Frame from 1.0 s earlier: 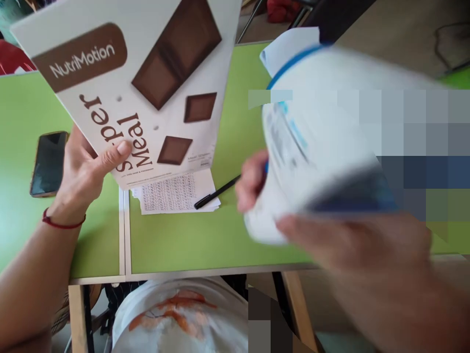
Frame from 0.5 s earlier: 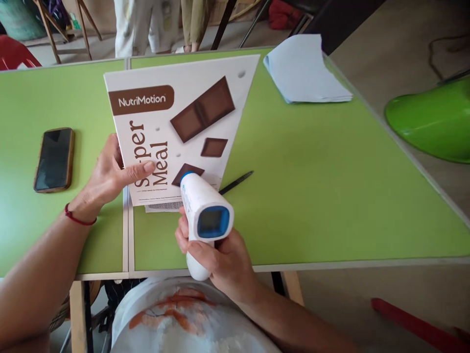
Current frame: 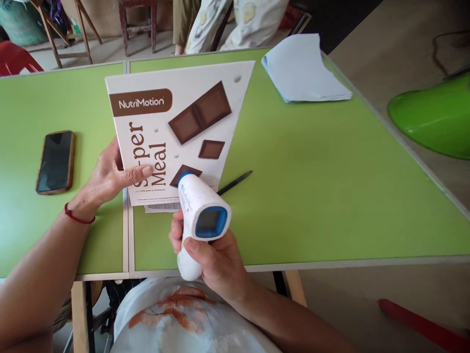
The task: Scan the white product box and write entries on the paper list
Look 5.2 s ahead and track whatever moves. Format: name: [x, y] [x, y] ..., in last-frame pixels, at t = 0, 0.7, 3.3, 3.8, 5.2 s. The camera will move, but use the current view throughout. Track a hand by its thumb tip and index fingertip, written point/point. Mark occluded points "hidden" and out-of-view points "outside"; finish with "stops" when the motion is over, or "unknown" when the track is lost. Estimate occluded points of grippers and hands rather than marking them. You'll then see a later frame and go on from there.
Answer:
white NutriMotion product box: [175, 131] [173, 133] [150, 95] [150, 100] [150, 100]
white and blue handheld scanner: [201, 222] [202, 220] [237, 143] stops
black pen: [234, 183] [234, 183] [234, 183] [332, 194] [267, 207]
left hand: [157, 170]/[150, 143] [158, 172]/[148, 141] [140, 160]/[108, 124] [186, 213]/[193, 200] [189, 221]/[190, 202]
right hand: [182, 239]/[181, 240] [185, 237]/[173, 216] [248, 178]/[240, 182] [234, 185]/[238, 186] [211, 197]/[220, 206]

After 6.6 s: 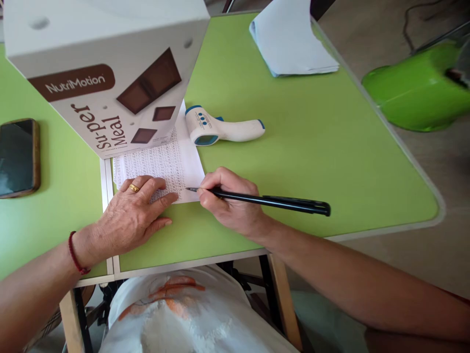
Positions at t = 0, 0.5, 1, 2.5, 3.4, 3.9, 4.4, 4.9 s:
white NutriMotion product box: [116, 78] [116, 78] [116, 78] [118, 77] [146, 131] [148, 130] [149, 133] [146, 134]
white and blue handheld scanner: [220, 128] [220, 128] [220, 128] [220, 128] [198, 189] [185, 223] [184, 225] [181, 225]
black pen: [258, 200] [255, 200] [259, 200] [220, 182] stops
left hand: [172, 219]/[174, 197] [172, 220]/[174, 198] [172, 219]/[173, 197] [120, 143]/[105, 125] [131, 187]/[120, 151] [132, 191]/[124, 159] [132, 192]/[126, 159] [131, 192]/[128, 162]
right hand: [198, 190]/[210, 197] [196, 191]/[207, 199] [198, 190]/[209, 199] [233, 148]/[229, 131] unknown

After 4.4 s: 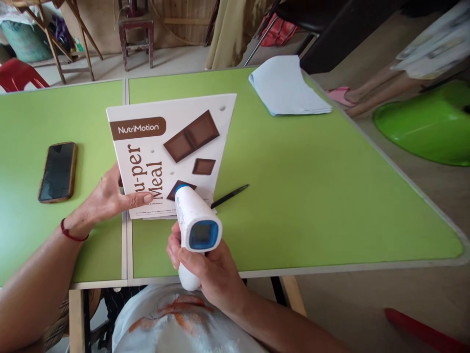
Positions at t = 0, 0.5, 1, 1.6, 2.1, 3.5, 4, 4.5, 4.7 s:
white NutriMotion product box: [170, 155] [169, 156] [168, 155] [151, 115] [152, 114] [150, 109] stops
white and blue handheld scanner: [196, 232] [194, 232] [195, 232] [221, 152] [219, 153] [225, 153] stops
black pen: [227, 197] [227, 197] [227, 197] [227, 197] [227, 197] [260, 197] [253, 212] stops
left hand: [154, 200]/[150, 174] [154, 200]/[151, 176] [154, 197]/[149, 172] [143, 167]/[121, 132] [140, 157]/[118, 133] [177, 211]/[186, 203] [172, 207]/[189, 203] stops
right hand: [175, 249]/[177, 242] [173, 250]/[177, 245] [177, 251]/[181, 252] [214, 162]/[216, 144] [225, 167]/[219, 158] [208, 200]/[210, 198] [206, 203]/[217, 211] stops

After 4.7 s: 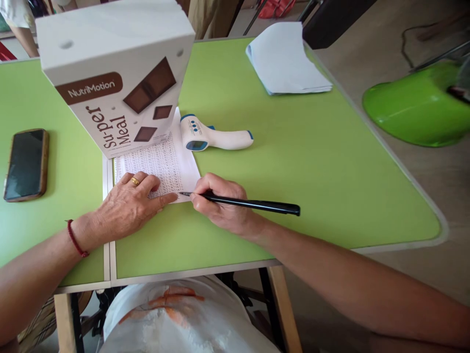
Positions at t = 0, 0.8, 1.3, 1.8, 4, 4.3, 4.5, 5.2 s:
white NutriMotion product box: [122, 81] [122, 81] [122, 81] [122, 81] [118, 77] [150, 115] [153, 124] [154, 124]
white and blue handheld scanner: [213, 136] [213, 136] [213, 136] [213, 136] [209, 137] [232, 129] hidden [185, 218]
black pen: [240, 202] [242, 201] [244, 203] [248, 200] [208, 171] stops
left hand: [159, 201]/[175, 195] [159, 202]/[175, 195] [160, 202]/[176, 195] [160, 202]/[175, 195] [121, 153]/[99, 124] [131, 174]/[121, 144] [135, 177]/[125, 146] [137, 180]/[127, 148]
right hand: [193, 195]/[204, 204] [195, 194]/[205, 203] [195, 193]/[207, 203] [197, 193]/[208, 201] [214, 150]/[214, 133] [228, 135]/[232, 127] [265, 121]/[291, 91] [172, 238]/[164, 232]

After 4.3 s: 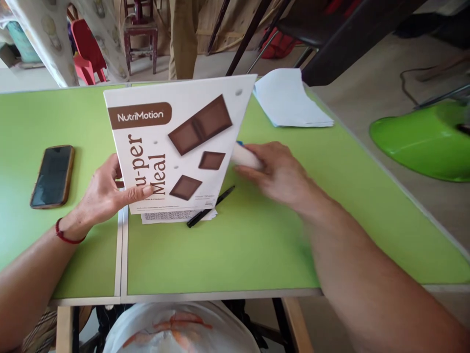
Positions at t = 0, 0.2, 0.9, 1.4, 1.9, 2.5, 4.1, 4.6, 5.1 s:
white NutriMotion product box: [176, 143] [177, 150] [178, 150] [177, 152] [178, 150] [177, 148] [160, 120] [156, 126] [151, 127]
white and blue handheld scanner: [247, 157] [391, 82] [207, 236] [197, 230] [197, 231] [198, 231] [243, 192] [222, 161] [229, 159]
left hand: [154, 190]/[144, 163] [157, 194]/[147, 164] [159, 196]/[149, 166] [157, 197]/[152, 173] [158, 198]/[151, 169] [157, 198]/[151, 168] [152, 179]/[139, 152] [144, 171]/[131, 141] [137, 177]/[124, 144]
right hand: [241, 161]/[245, 154] [279, 156]/[301, 132] [191, 254]/[181, 248] [177, 246]/[178, 245] [174, 245]/[181, 249] [175, 244]/[183, 251] [217, 217]/[210, 205] [214, 167]/[214, 157] [236, 188]/[224, 189]

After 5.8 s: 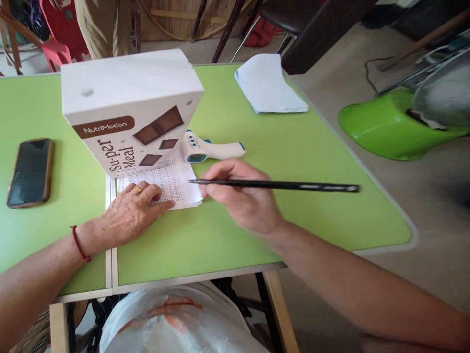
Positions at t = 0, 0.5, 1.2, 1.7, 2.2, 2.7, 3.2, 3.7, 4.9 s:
black pen: [275, 184] [242, 208] [235, 212] [237, 210] [238, 211] [238, 212] [243, 209] [241, 210] [241, 213]
right hand: [205, 187]/[210, 186] [194, 204]/[202, 211] [191, 206]/[198, 214] [193, 205]/[200, 213] [193, 204]/[200, 214] [194, 204]/[202, 213] [196, 203]/[204, 211] [196, 203]/[203, 211] [213, 186]/[211, 186]

